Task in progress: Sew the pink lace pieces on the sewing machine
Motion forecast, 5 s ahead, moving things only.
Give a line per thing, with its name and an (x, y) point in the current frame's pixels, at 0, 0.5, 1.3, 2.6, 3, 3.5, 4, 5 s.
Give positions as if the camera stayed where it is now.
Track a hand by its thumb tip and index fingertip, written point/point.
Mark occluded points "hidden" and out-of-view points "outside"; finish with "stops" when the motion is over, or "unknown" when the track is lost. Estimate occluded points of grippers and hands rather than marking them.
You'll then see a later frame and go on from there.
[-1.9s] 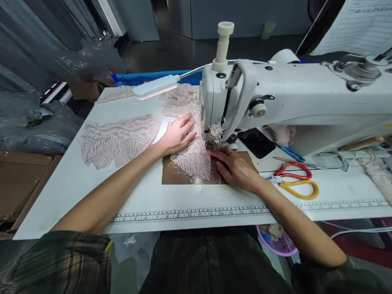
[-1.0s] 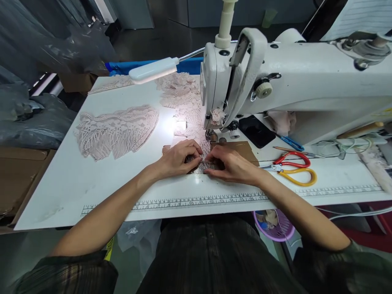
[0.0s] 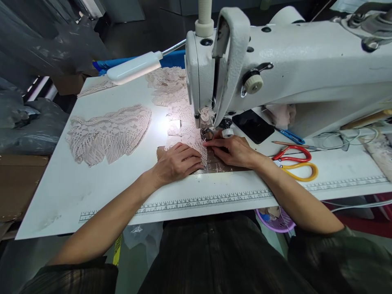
pink lace piece: (190, 142) (191, 142) (188, 139) (187, 130) (187, 131) (184, 127) (184, 126) (183, 123)
left hand: (203, 165)/(201, 163) (201, 164)/(201, 165) (200, 158)/(201, 159) (199, 152)/(202, 152) (201, 154)/(201, 156) (200, 156)/(202, 153) (200, 156)/(201, 149) (199, 154)/(201, 139)
right hand: (213, 150)/(204, 144) (215, 156)/(203, 153) (210, 153)/(204, 146) (214, 151)/(203, 143) (214, 154)/(202, 149) (213, 153)/(202, 146) (211, 154)/(201, 148) (213, 144)/(212, 145)

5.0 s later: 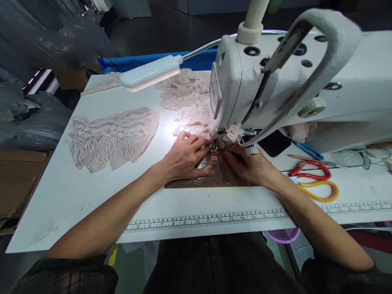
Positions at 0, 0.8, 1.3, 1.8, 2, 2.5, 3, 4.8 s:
pink lace piece: (113, 137) (113, 137) (113, 137) (113, 137) (113, 137) (113, 137) (115, 142) (242, 241)
left hand: (211, 165)/(212, 148) (210, 164)/(215, 150) (211, 164)/(212, 149) (208, 150)/(206, 137) (202, 129)/(199, 126) (178, 136)/(177, 121) (132, 135)/(134, 142) (207, 232)/(196, 226)
right hand: (227, 155)/(224, 155) (233, 142)/(231, 152) (227, 154)/(227, 154) (232, 153)/(230, 148) (229, 154)/(227, 148) (228, 163)/(225, 155) (225, 161)/(225, 157) (259, 195)/(267, 199)

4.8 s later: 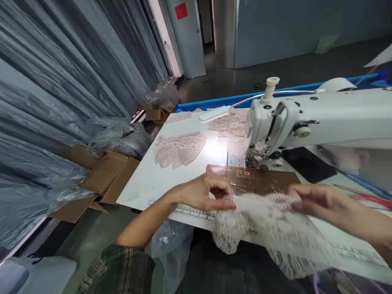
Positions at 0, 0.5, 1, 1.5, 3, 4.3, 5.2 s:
pink lace piece: (263, 220) (253, 183) (234, 185) (229, 183) (227, 183) (229, 181) (233, 180)
left hand: (236, 208)/(228, 206) (232, 173)/(232, 168) (236, 183)/(234, 167) (230, 176)/(225, 163) (227, 180)/(223, 165) (227, 173)/(222, 161) (241, 180)/(242, 170)
right hand: (283, 197)/(296, 210) (273, 174)/(282, 180) (238, 169)/(235, 168) (251, 182)/(241, 174) (252, 189)/(239, 182) (250, 190)/(238, 182) (253, 185)/(243, 181)

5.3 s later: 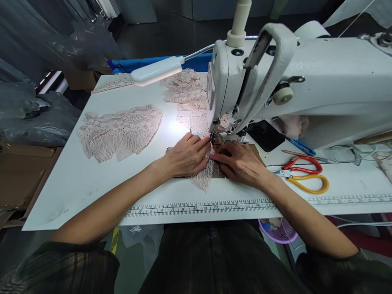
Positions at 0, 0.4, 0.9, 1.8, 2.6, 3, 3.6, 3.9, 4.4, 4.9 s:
pink lace piece: (200, 164) (200, 163) (201, 162) (201, 157) (201, 149) (200, 144) stops
left hand: (208, 161)/(209, 148) (207, 159)/(211, 146) (207, 159)/(211, 146) (208, 160)/(212, 147) (208, 148)/(210, 139) (206, 165)/(204, 163) (206, 162)/(201, 163) (205, 158)/(201, 164) (207, 156)/(207, 157) (210, 162)/(213, 162)
right hand: (220, 164)/(210, 159) (220, 163)/(210, 158) (220, 163)/(210, 158) (219, 159)/(211, 151) (219, 157)/(211, 149) (228, 151)/(219, 147) (214, 168)/(211, 155) (217, 165)/(211, 158) (221, 156)/(214, 152) (225, 157)/(213, 149)

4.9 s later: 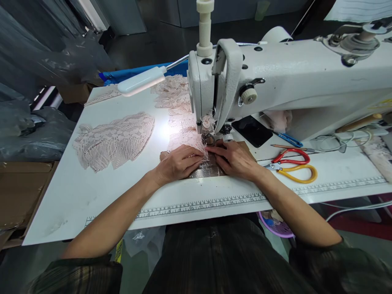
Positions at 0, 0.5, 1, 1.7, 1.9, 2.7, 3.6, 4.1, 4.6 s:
pink lace piece: (189, 145) (188, 145) (189, 146) (189, 143) (188, 142) (185, 134) (184, 130) stops
left hand: (202, 162)/(205, 162) (200, 164)/(201, 164) (201, 165)/(200, 166) (200, 170)/(199, 169) (202, 170)/(200, 168) (201, 163)/(203, 156) (201, 160)/(201, 150) (202, 160)/(202, 144) (199, 157)/(204, 145)
right hand: (217, 156)/(205, 149) (215, 157)/(204, 150) (215, 157)/(204, 151) (215, 161)/(202, 157) (214, 161)/(202, 156) (212, 156)/(203, 148) (211, 155)/(204, 149) (220, 149)/(216, 148) (223, 143)/(223, 145)

